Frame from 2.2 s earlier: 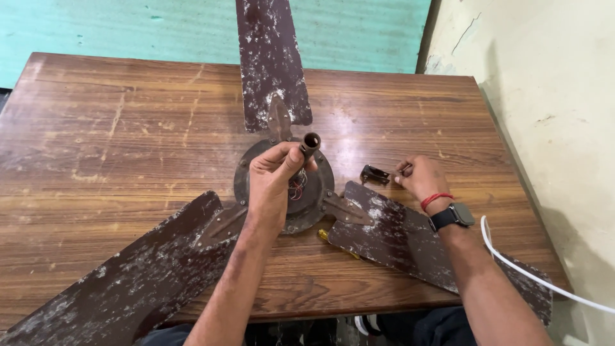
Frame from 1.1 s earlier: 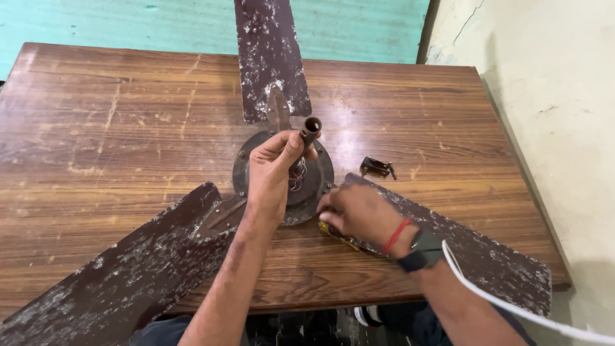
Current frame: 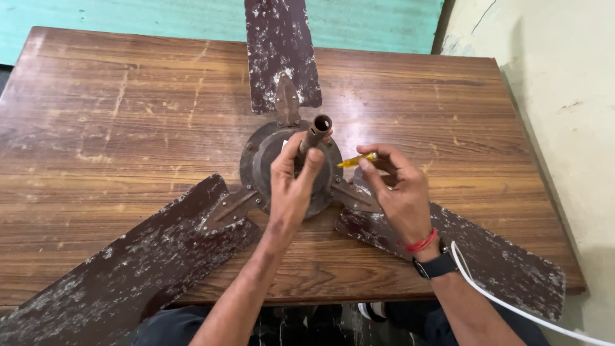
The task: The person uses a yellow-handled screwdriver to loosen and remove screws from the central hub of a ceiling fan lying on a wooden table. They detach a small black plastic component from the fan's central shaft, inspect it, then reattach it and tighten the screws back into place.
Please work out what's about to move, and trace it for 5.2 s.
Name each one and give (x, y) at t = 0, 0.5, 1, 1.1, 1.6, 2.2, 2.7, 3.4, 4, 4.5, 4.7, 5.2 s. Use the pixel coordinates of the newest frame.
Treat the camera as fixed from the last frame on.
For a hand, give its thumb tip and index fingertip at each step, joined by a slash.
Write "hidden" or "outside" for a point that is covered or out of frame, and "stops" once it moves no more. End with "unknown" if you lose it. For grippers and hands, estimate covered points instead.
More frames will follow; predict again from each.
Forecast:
yellow-handled screwdriver: (356, 161) (358, 170) (364, 165) (364, 165) (363, 169) (362, 176) (364, 170) (355, 165) (356, 162) (356, 166) stops
left hand: (320, 150)/(328, 136) (336, 185)/(292, 131) (328, 190)/(291, 133) (329, 190)/(291, 135) (332, 192)/(294, 135) (334, 191)/(297, 136) (335, 193)/(299, 137) (338, 191)/(301, 135) (338, 189)/(299, 138) (339, 188)/(297, 138) (339, 190)/(296, 138) (340, 184)/(294, 137)
right hand: (362, 165)/(361, 150) (361, 169)/(361, 153) (363, 170)/(365, 149) (362, 171)/(362, 150) (360, 175)/(356, 155) (366, 176)/(359, 162) (358, 175)/(353, 155) (357, 170)/(357, 150) (358, 168)/(363, 149) (360, 173)/(367, 161) stops

